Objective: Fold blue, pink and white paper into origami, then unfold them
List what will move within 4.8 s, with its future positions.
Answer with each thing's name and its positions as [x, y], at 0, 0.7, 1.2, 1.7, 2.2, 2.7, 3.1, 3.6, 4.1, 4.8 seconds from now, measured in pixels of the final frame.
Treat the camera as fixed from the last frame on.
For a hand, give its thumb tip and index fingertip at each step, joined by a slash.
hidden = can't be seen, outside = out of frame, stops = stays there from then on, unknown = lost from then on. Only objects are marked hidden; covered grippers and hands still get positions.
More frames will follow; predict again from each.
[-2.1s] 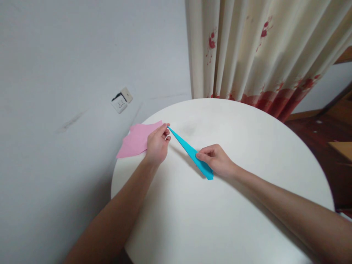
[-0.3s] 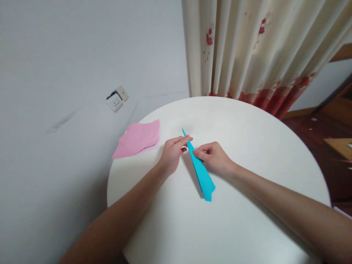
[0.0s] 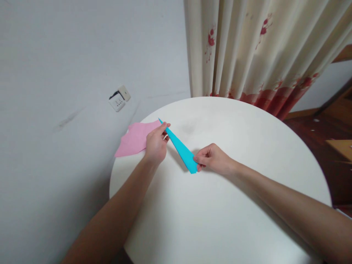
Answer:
blue paper airplane: [181, 150] [214, 131] [207, 125] [202, 126] [197, 135] [196, 141] [196, 140] [196, 140] [197, 139] [254, 107]
left hand: [168, 123]/[169, 125] [191, 139]/[191, 140] [193, 139]/[194, 144] [203, 148]/[203, 150] [199, 147]/[197, 156] [190, 141]/[192, 145] [189, 137]/[193, 137] [180, 132]/[185, 133] [176, 132]/[181, 131] [183, 135]/[186, 134]
right hand: [193, 159]/[197, 168] [227, 121]/[228, 125] [224, 120]/[216, 128] [205, 142]/[204, 148] [206, 148]/[206, 153] [206, 151]/[206, 154] [210, 153]/[209, 156] [209, 155]/[208, 157] [214, 152]/[212, 155] [261, 121]/[260, 121]

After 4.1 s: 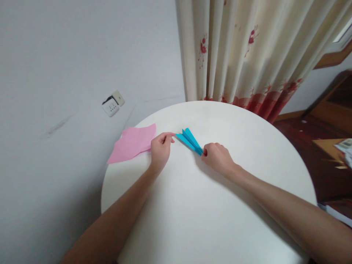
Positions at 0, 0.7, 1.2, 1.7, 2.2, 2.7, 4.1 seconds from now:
blue paper airplane: [191, 142] [245, 111] [246, 111] stops
left hand: [170, 136]/[175, 135] [177, 139]/[180, 138] [179, 139]/[182, 139] [179, 140]/[183, 140] [180, 141]/[184, 140] [183, 142]/[187, 143] [159, 144]/[158, 133]
right hand: [208, 155]/[206, 158] [251, 123]/[251, 124] [255, 121]/[256, 119] [258, 128]/[260, 127] [261, 127]/[259, 128] [259, 123]/[257, 124] [203, 145]/[205, 153]

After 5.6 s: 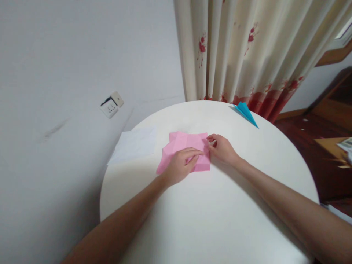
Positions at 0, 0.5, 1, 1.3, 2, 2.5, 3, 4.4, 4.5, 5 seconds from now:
pink paper sheet: [186, 151] [191, 147] [201, 148] [200, 149] [195, 137] [194, 137] [194, 143] [192, 149] [195, 148] [187, 160]
left hand: [197, 155]/[204, 154] [177, 147]/[173, 137] [185, 153]/[180, 141] [183, 151]/[181, 139] [177, 138]/[176, 137] [172, 137]/[172, 134] [172, 137]/[175, 142] [191, 146]/[187, 137] [193, 150]/[193, 140] [189, 164]/[185, 149]
right hand: [209, 146]/[206, 140] [203, 153]/[202, 151] [221, 136]/[223, 130] [218, 138]/[218, 124] [215, 129]/[214, 127] [213, 131]/[211, 128] [216, 130]/[214, 137] [197, 150]/[197, 139] [197, 151]/[197, 139] [199, 152]/[195, 142]

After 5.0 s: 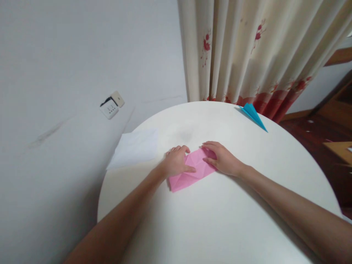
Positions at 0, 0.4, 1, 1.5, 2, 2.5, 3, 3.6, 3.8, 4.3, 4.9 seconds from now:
pink paper sheet: [194, 168] [193, 171] [195, 154] [191, 160] [194, 167] [199, 173] [200, 175] [203, 169] [206, 162] [206, 158] [209, 154]
left hand: [194, 170]/[189, 154] [193, 164]/[188, 158] [190, 146]/[192, 142] [187, 147]/[191, 147] [196, 152]/[195, 151] [202, 155]/[201, 157] [203, 157]/[201, 159] [202, 153]/[201, 156] [201, 153]/[199, 160] [199, 149]/[198, 157] [200, 150]/[199, 150]
right hand: [205, 158]/[200, 147] [206, 156]/[206, 138] [213, 143]/[212, 145] [219, 143]/[213, 145] [208, 148]/[209, 135] [203, 154]/[203, 155] [214, 139]/[215, 147] [204, 152]/[203, 154] [209, 145]/[209, 148] [208, 147]/[207, 147] [211, 143]/[211, 145]

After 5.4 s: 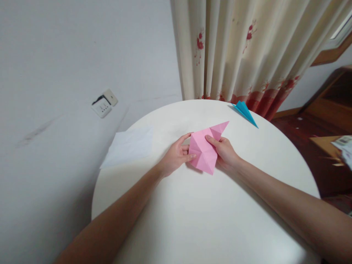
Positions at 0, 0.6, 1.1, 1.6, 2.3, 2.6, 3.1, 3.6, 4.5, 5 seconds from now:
pink paper sheet: [205, 148] [208, 144] [205, 144] [203, 142] [203, 141] [211, 132] [199, 148] [197, 151] [197, 151] [196, 147]
left hand: [199, 156]/[193, 134] [204, 152]/[202, 155] [204, 154]/[206, 152] [201, 150]/[202, 155] [200, 151]/[203, 157] [201, 153]/[201, 161] [191, 142]/[195, 146] [183, 136]/[188, 138] [191, 142]/[193, 148] [189, 140]/[191, 144]
right hand: [205, 136]/[206, 138] [208, 135]/[210, 141] [204, 137]/[205, 141] [203, 141]/[204, 140] [203, 140]/[204, 142] [209, 134]/[212, 134] [199, 145]/[199, 143] [196, 149]/[196, 145] [222, 124]/[219, 129] [197, 147]/[194, 148]

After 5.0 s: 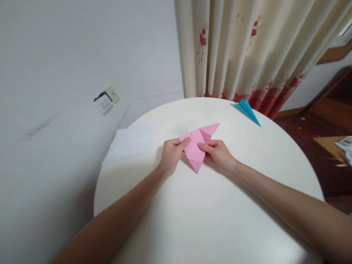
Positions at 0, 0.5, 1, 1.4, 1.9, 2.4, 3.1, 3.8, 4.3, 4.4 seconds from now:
pink paper sheet: [197, 145] [196, 146] [208, 130] [216, 125] [200, 144] [197, 140] [197, 146] [199, 148] [194, 145] [194, 144]
left hand: [190, 138]/[193, 142] [191, 138]/[194, 144] [199, 145]/[197, 156] [193, 142]/[193, 148] [203, 158]/[198, 135] unknown
right hand: [199, 145]/[195, 146] [199, 146]/[199, 149] [209, 134]/[212, 140] [215, 129]/[219, 134] [198, 147]/[199, 150] [195, 151]/[195, 152] [200, 150]/[198, 149] [206, 146]/[205, 150] [206, 142]/[199, 137] [208, 142]/[200, 138]

